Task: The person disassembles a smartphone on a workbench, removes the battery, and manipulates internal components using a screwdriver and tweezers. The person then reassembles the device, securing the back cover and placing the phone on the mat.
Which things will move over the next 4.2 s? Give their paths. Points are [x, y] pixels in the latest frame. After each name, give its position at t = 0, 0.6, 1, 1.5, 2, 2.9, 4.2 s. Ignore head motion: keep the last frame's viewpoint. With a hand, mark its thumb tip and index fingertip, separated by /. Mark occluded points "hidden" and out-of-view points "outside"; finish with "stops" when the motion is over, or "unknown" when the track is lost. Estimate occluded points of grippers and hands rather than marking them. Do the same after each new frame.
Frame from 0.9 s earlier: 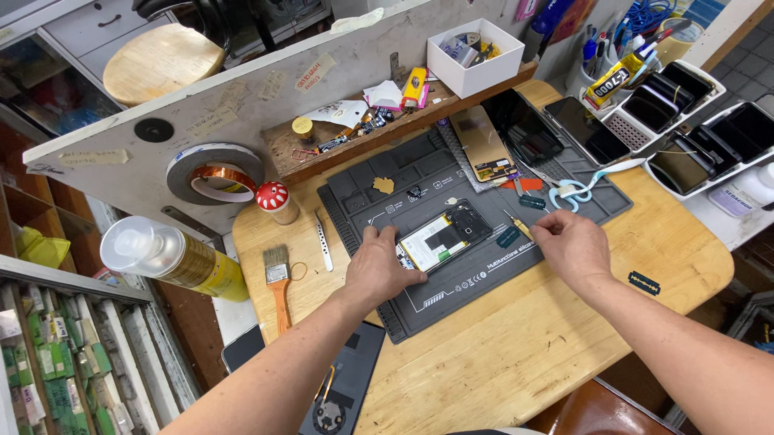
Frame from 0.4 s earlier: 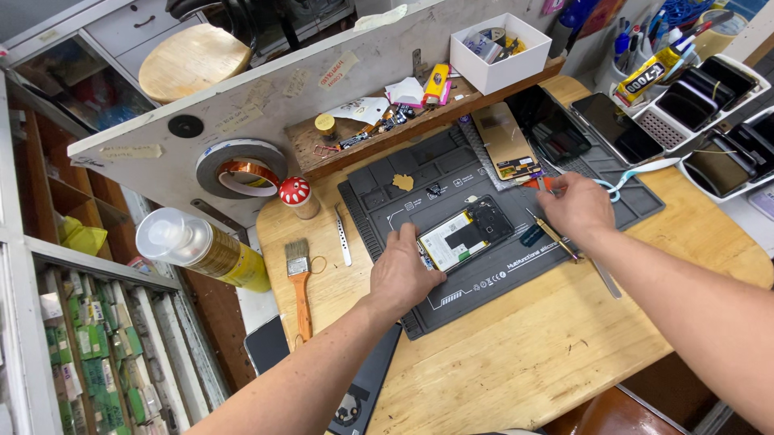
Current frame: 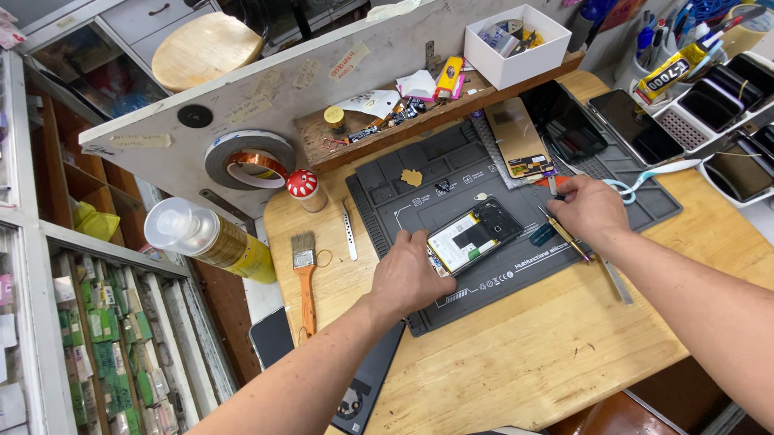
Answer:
opened smartphone with exposed battery: [473, 236] [473, 231] [458, 246] [451, 250] [464, 252] [486, 224] [427, 236]
small metal SIM ejector pin: [481, 197] [481, 197] [481, 197] [481, 199] [496, 202] [498, 165] [483, 254]
left hand: [449, 285]/[424, 243] [433, 255]/[425, 274] [428, 260]/[422, 238] [413, 265]/[414, 248] [420, 278]/[425, 262] [513, 266]/[464, 190] [386, 202]/[442, 224]
right hand: [548, 205]/[562, 192] [517, 218]/[510, 206] [514, 233]/[508, 225] [487, 204]/[484, 197] [502, 205]/[493, 192] [511, 152]/[503, 150] [494, 215]/[493, 206]

